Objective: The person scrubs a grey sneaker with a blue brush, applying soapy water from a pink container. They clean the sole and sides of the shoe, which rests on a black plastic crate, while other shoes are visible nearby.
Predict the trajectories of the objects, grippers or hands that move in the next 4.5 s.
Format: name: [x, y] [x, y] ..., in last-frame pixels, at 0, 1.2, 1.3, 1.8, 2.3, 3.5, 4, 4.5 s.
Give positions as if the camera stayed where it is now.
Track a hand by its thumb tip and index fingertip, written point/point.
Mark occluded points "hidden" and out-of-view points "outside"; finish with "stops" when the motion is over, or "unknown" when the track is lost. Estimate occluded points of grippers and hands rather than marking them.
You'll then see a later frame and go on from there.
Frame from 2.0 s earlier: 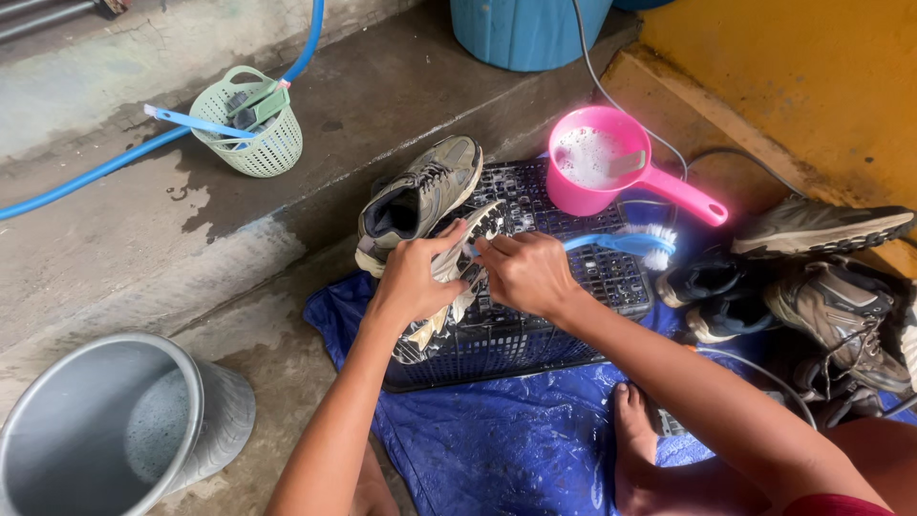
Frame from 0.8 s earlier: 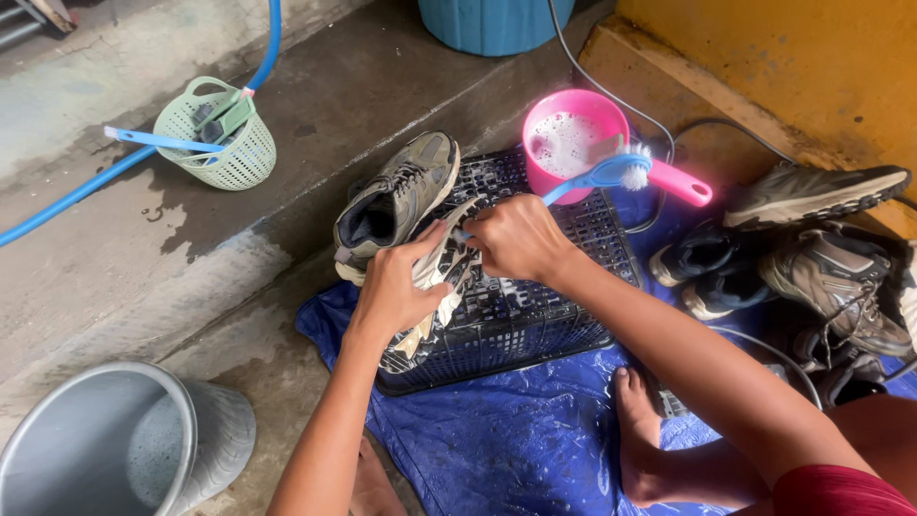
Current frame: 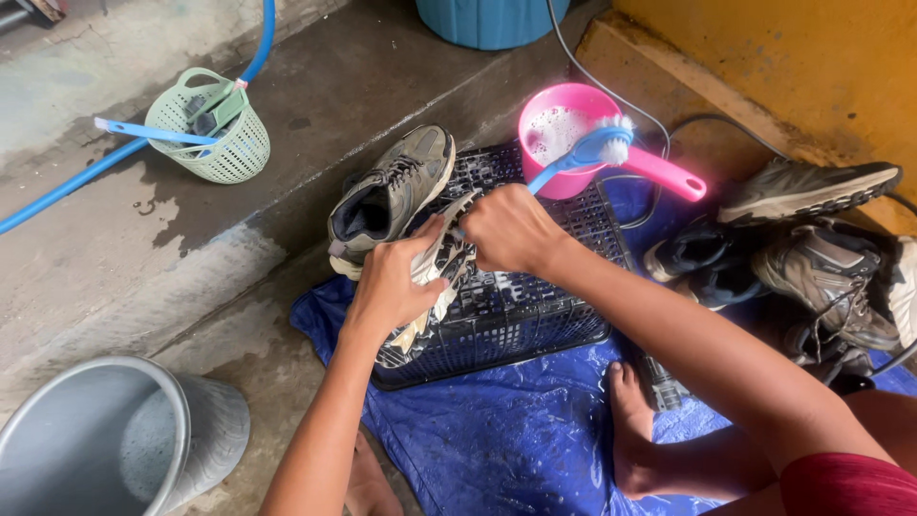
blue scrub brush with white bristles: [550, 172] [550, 179] [551, 178] [547, 171] [560, 191] stops
right hand: [490, 244]/[494, 245] [481, 241]/[481, 240] [491, 242]/[492, 245] [479, 243]/[480, 238] [471, 239]/[478, 238] [482, 241]/[476, 233] [513, 250]/[515, 251] [475, 246]/[484, 242]

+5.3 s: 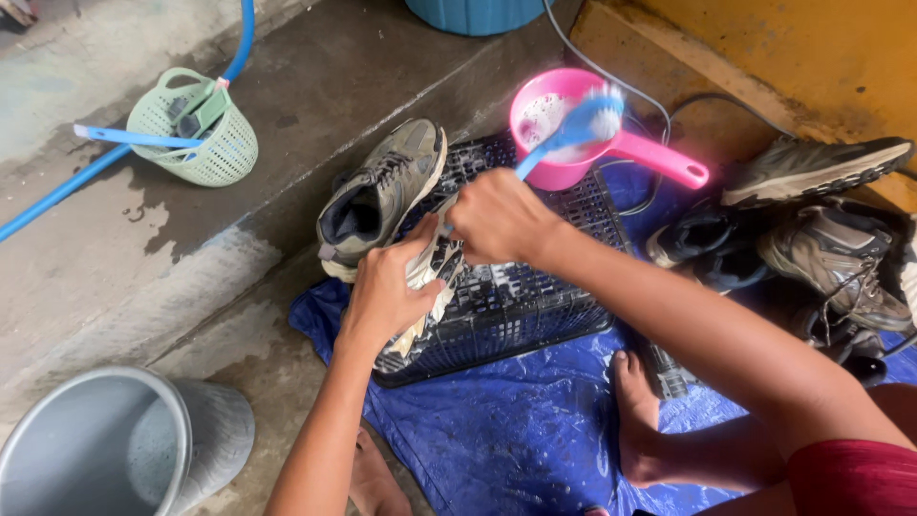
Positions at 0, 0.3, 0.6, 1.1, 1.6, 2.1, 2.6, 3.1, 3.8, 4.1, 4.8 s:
blue scrub brush with white bristles: [536, 158] [542, 165] [606, 177] [624, 174] [556, 297] [549, 295] [554, 259] [542, 294] [543, 260] [542, 268] [537, 288]
left hand: [438, 284]/[441, 219] [439, 285]/[441, 218] [440, 283]/[441, 212] [456, 261]/[442, 200] [425, 225]/[438, 190] stops
right hand: [469, 241]/[485, 237] [482, 241]/[492, 238] [506, 178]/[502, 168] [532, 132]/[535, 120] [463, 249]/[461, 246] [448, 266]/[453, 257] [453, 260]/[455, 252] [445, 268]/[458, 262] [449, 277]/[446, 266] stops

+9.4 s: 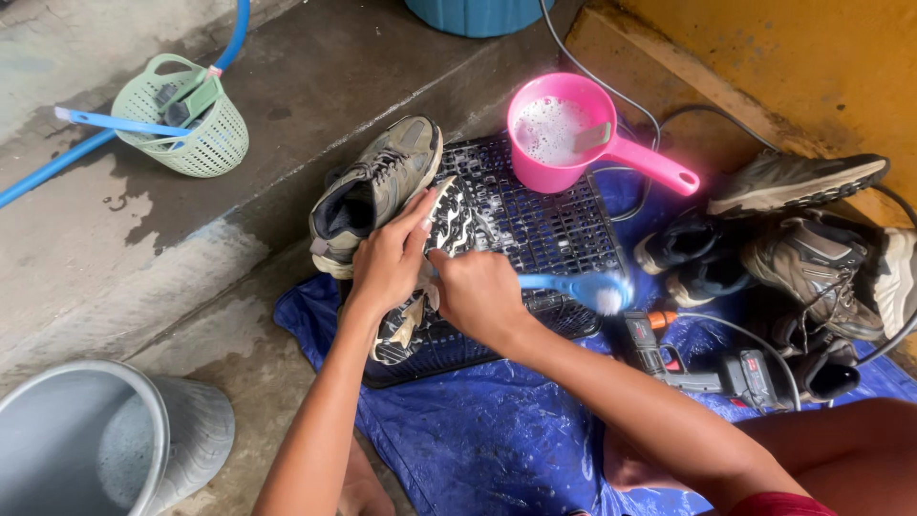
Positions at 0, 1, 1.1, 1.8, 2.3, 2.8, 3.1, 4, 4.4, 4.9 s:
blue scrub brush with white bristles: [533, 281] [550, 285] [549, 298] [546, 284] [547, 280] [544, 284] [579, 251] [554, 295] [552, 287] [554, 282]
left hand: [423, 222]/[439, 189] [439, 231]/[437, 189] stops
right hand: [440, 286]/[438, 267] [455, 270]/[460, 262] [451, 281]/[456, 272] [445, 286]/[455, 277] [450, 281]/[459, 269] [442, 291]/[451, 281] [480, 240]/[482, 235] [466, 266]/[464, 254] [458, 285]/[462, 275] [461, 271]/[462, 255]

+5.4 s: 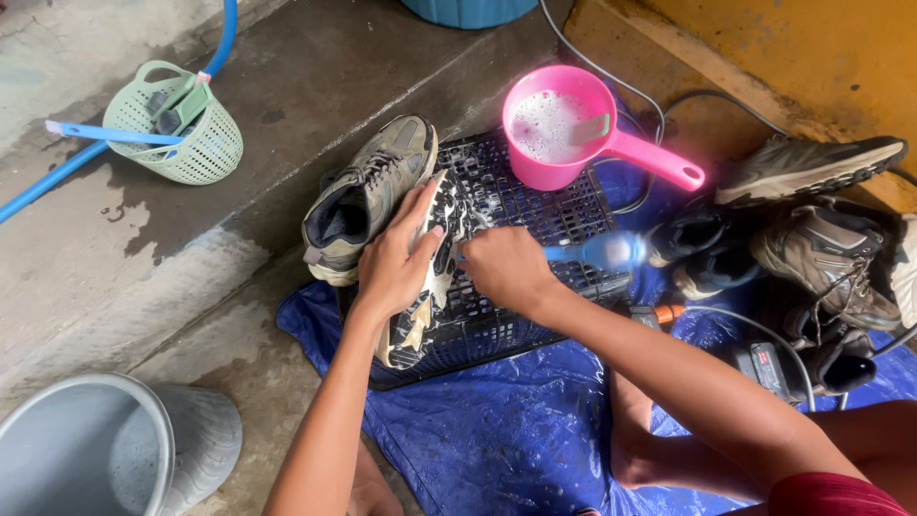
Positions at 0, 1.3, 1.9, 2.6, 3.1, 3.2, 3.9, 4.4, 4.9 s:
blue scrub brush with white bristles: [556, 254] [554, 224] [556, 232] [551, 246] [549, 254] [554, 240] [549, 236] [556, 237] [555, 251]
right hand: [468, 265]/[473, 259] [459, 254]/[468, 246] [454, 265]/[467, 256] [451, 273]/[462, 264] [457, 265]/[463, 260] [467, 248]/[470, 245] [479, 257]/[473, 257] [464, 256]/[475, 250] [459, 255]/[476, 254]

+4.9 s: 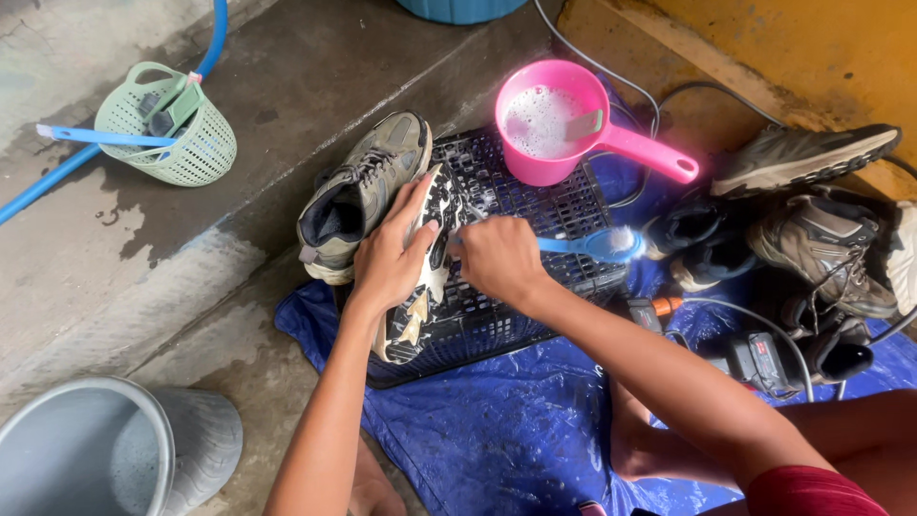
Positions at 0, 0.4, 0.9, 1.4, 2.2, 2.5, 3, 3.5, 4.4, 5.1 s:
blue scrub brush with white bristles: [552, 245] [544, 265] [540, 280] [552, 273] [553, 240] [548, 234] [552, 298] [539, 312] [549, 258] [560, 292]
right hand: [455, 251]/[473, 250] [460, 282]/[466, 281] [442, 293]/[449, 285] [461, 284]/[469, 271] [480, 269]/[471, 283] [479, 265]/[466, 275] [449, 270]/[460, 272] [434, 285]/[446, 280] [457, 258]/[464, 252] [464, 245]/[464, 240]

